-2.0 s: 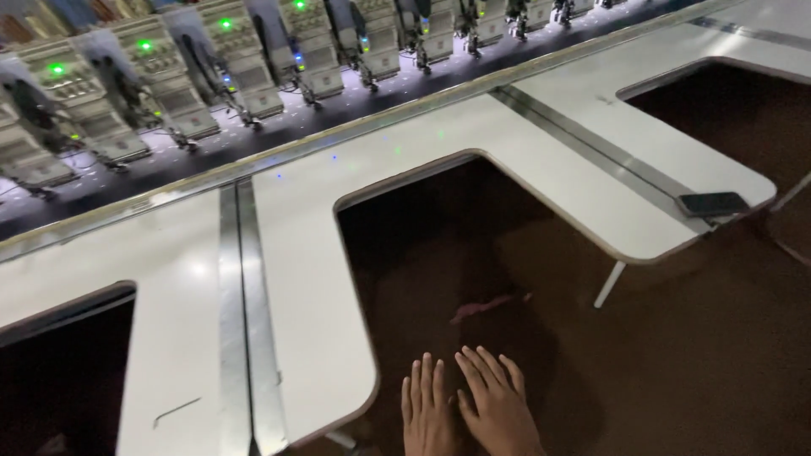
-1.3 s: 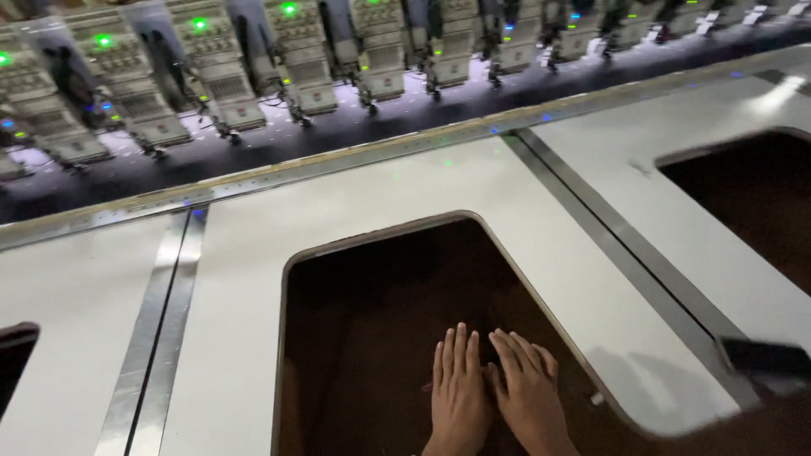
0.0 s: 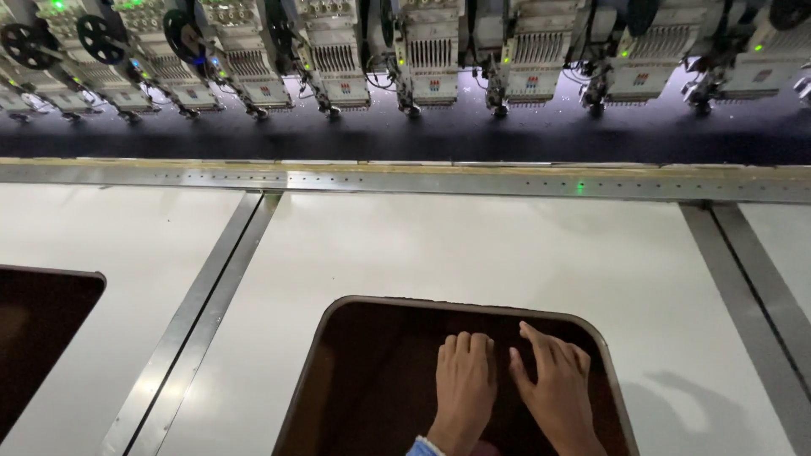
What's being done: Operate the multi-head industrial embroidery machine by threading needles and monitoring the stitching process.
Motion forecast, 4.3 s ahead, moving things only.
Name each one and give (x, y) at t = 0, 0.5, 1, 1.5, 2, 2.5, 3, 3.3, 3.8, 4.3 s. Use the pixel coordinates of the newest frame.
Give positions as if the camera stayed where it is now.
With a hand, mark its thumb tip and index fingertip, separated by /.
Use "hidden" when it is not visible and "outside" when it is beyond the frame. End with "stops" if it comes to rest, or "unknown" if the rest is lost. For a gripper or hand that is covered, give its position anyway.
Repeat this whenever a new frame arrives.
left hand: (490, 344)/(488, 352) (466, 374)/(455, 390) (445, 357)/(445, 358) (449, 336)/(418, 304) (426, 311)/(417, 288) (446, 308)/(443, 316) (499, 297)/(507, 273) (519, 343)/(526, 313) (547, 423)/(551, 384) outside
right hand: (513, 355)/(521, 324) (501, 344)/(516, 373) (461, 340)/(460, 326) (454, 335)/(457, 304) (436, 314)/(443, 286) (453, 307)/(468, 289) (508, 300)/(531, 280) (526, 348)/(547, 328) (554, 427)/(582, 407) outside

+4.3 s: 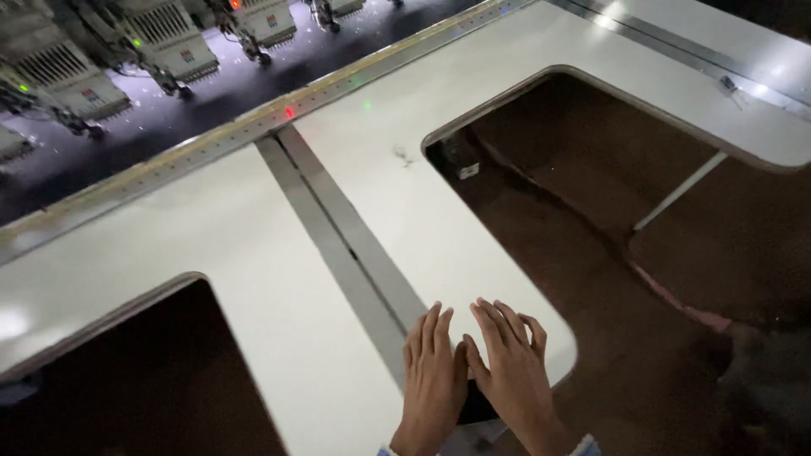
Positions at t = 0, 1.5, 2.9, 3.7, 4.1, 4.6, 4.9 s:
left hand: (463, 344)/(449, 314) (464, 253)/(461, 254) (296, 144)/(293, 146) (298, 147)/(289, 141) (287, 146)/(288, 150) (295, 135)/(286, 130) (297, 108)/(288, 108)
right hand: (465, 340)/(473, 307) (407, 220)/(397, 209) (312, 137)/(314, 131) (318, 142)/(320, 143) (303, 142)/(316, 139) (298, 108)/(293, 103) (317, 129)/(315, 119)

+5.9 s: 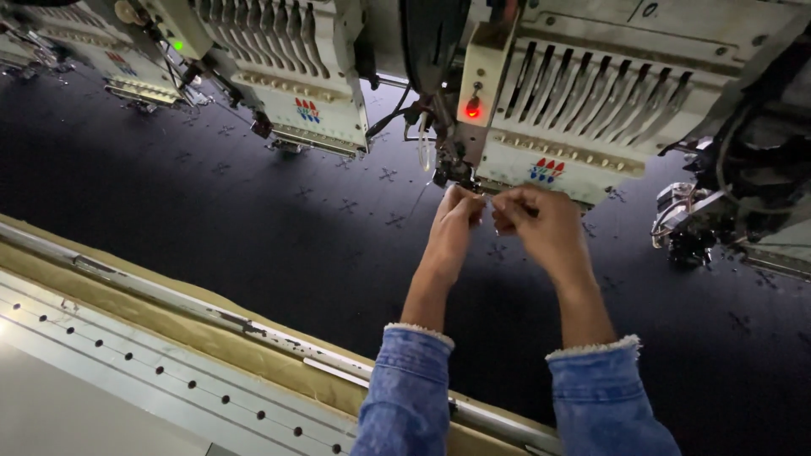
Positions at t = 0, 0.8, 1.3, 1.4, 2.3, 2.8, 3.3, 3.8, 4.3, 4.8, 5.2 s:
thin dark embroidery thread: (489, 196) (490, 180) (492, 182) (492, 184) (473, 203) (481, 213) (486, 201) (494, 199) stops
left hand: (477, 200)/(480, 211) (465, 186)/(472, 198) (480, 189)/(490, 198) (481, 189)/(491, 200) (477, 210)/(476, 222) (474, 214)/(467, 219) (471, 203)/(469, 205) (472, 211)/(474, 209) stops
right hand: (496, 207)/(492, 203) (510, 177)/(504, 173) (512, 177)/(507, 175) (508, 173)/(505, 173) (491, 215)/(480, 195) (489, 219)/(486, 213) (495, 203)/(499, 205) stops

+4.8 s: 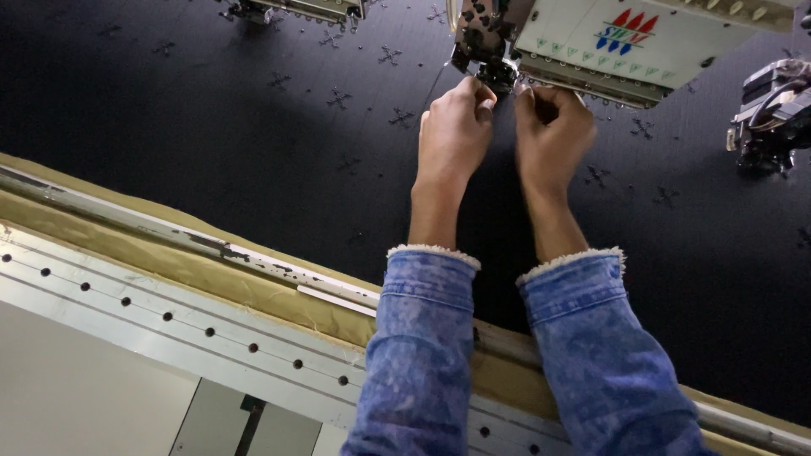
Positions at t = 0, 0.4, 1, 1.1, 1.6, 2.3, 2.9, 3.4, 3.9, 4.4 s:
thin dark embroidery thread: (514, 85) (516, 84) (514, 85) (513, 84) (511, 80) (499, 95) (482, 112) (487, 106) (487, 109) (525, 148)
left hand: (483, 103)/(489, 102) (484, 105)/(490, 103) (485, 106)/(493, 99) (487, 106)/(495, 93) (495, 86)/(510, 76) (487, 111)/(489, 103) (486, 155)/(479, 153) (469, 131)/(468, 125) (450, 98)/(456, 105) (520, 193)/(531, 202)
right hand: (522, 91)/(521, 97) (521, 88)/(519, 96) (521, 88)/(519, 102) (519, 89)/(518, 94) (522, 91)/(514, 92) (523, 118)/(518, 86) (514, 112)/(500, 91) (520, 120)/(511, 95) (507, 124)/(517, 93) (556, 92)/(532, 118)

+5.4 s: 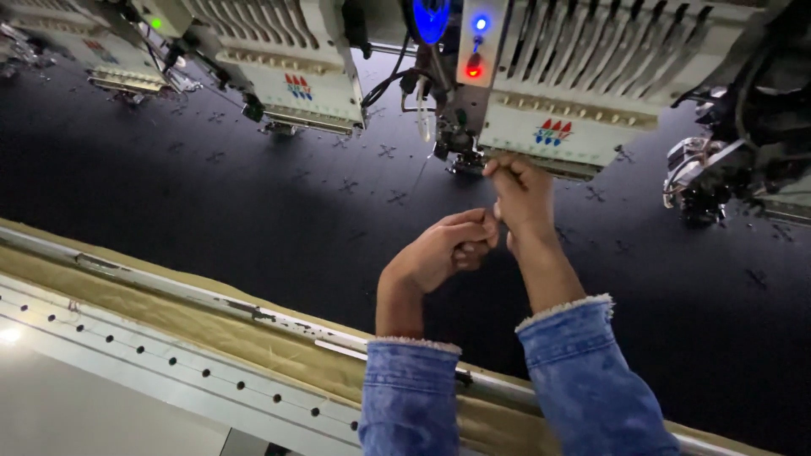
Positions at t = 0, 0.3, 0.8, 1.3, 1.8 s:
thin dark embroidery thread: (492, 193) (475, 192) hidden hidden hidden
left hand: (492, 236)/(487, 233) (479, 230)/(486, 235) (479, 251)/(476, 214) (470, 328)/(460, 272) outside/(460, 401)
right hand: (495, 172)/(484, 177) (472, 175)/(467, 160) (491, 238)/(494, 218) (479, 304)/(487, 262) (483, 448)/(502, 397)

